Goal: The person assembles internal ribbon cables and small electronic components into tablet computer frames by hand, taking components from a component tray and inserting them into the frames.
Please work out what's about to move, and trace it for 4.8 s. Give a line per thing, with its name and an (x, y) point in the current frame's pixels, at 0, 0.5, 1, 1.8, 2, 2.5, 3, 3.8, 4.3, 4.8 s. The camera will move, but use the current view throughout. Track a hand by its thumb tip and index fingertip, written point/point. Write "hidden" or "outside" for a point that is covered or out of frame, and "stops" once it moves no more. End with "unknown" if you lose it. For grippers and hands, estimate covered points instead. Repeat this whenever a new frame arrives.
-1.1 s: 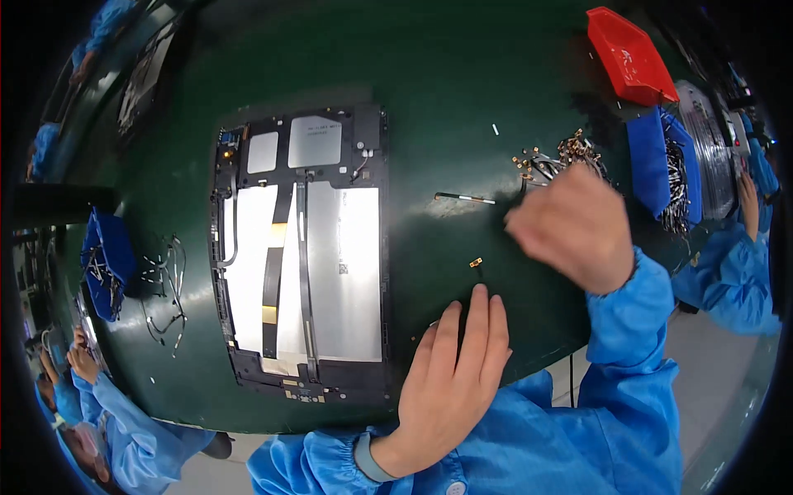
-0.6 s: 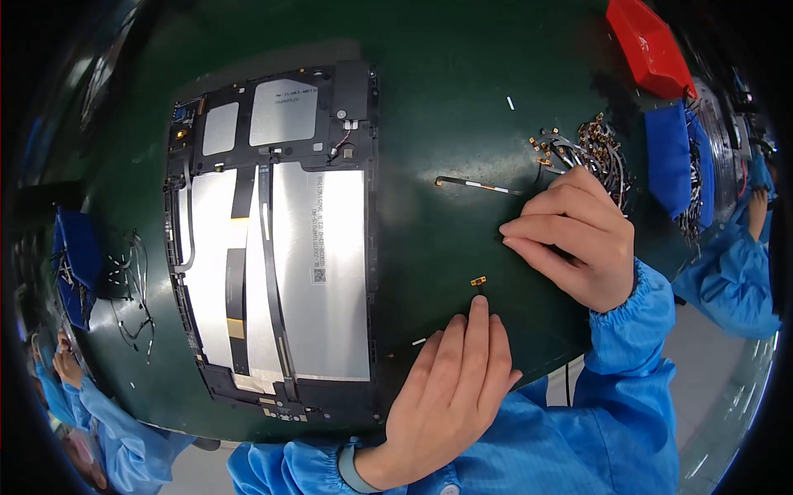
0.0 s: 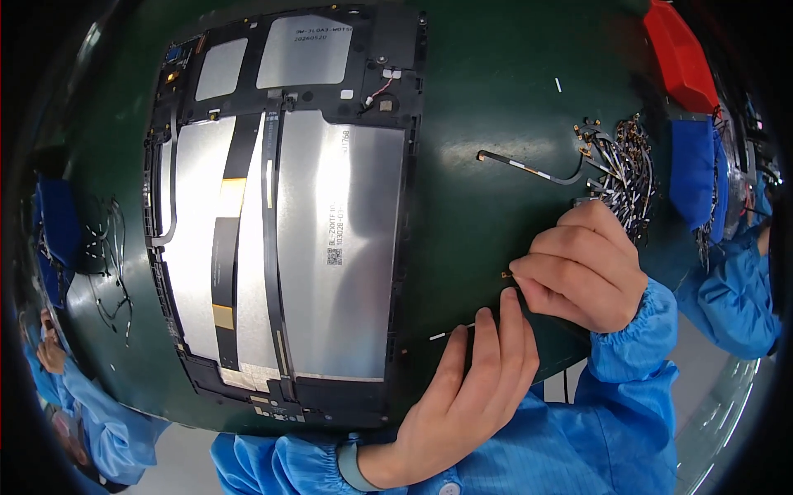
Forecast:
black ribbon cable with gold connector: (498, 304) (493, 306) (509, 286) (495, 311) (495, 311) (495, 311) (543, 386) (548, 372) (211, 353) (355, 340)
left hand: (531, 357)/(506, 317) (518, 357)/(501, 323) (514, 354)/(502, 314) (469, 370)/(474, 342) (456, 383)/(472, 355) (456, 406)/(484, 361) (514, 448)/(546, 391) (554, 436)/(575, 408) (202, 368)/(214, 362) (345, 427)/(354, 421)
right hand: (528, 294)/(526, 258) (535, 312)/(525, 277) (600, 139)/(576, 82) (532, 257)/(532, 233) (533, 280)/(536, 264) (553, 349)/(560, 336) (631, 368)/(668, 363) (550, 425)/(589, 415) (687, 71)/(686, 57) (394, 425)/(314, 416)

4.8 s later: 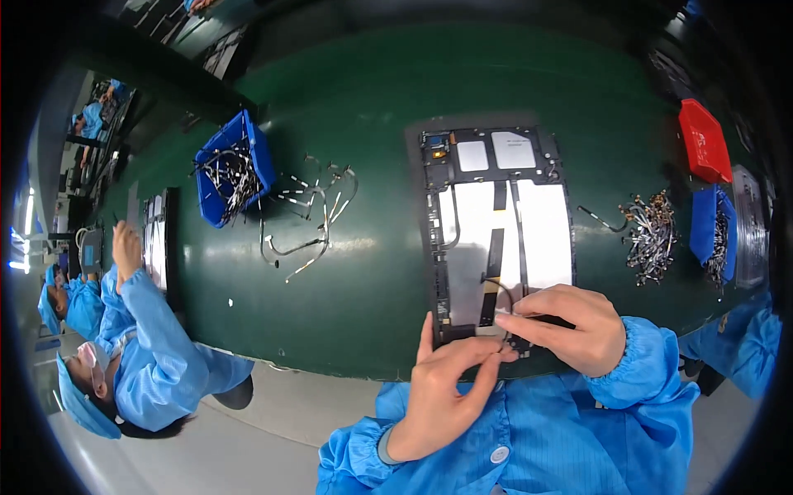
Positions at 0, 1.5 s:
black ribbon cable with gold connector: (509, 301) (484, 254)
left hand: (493, 357)/(502, 351) (440, 305)/(446, 286)
right hand: (536, 341)/(508, 314) (488, 239)/(474, 221)

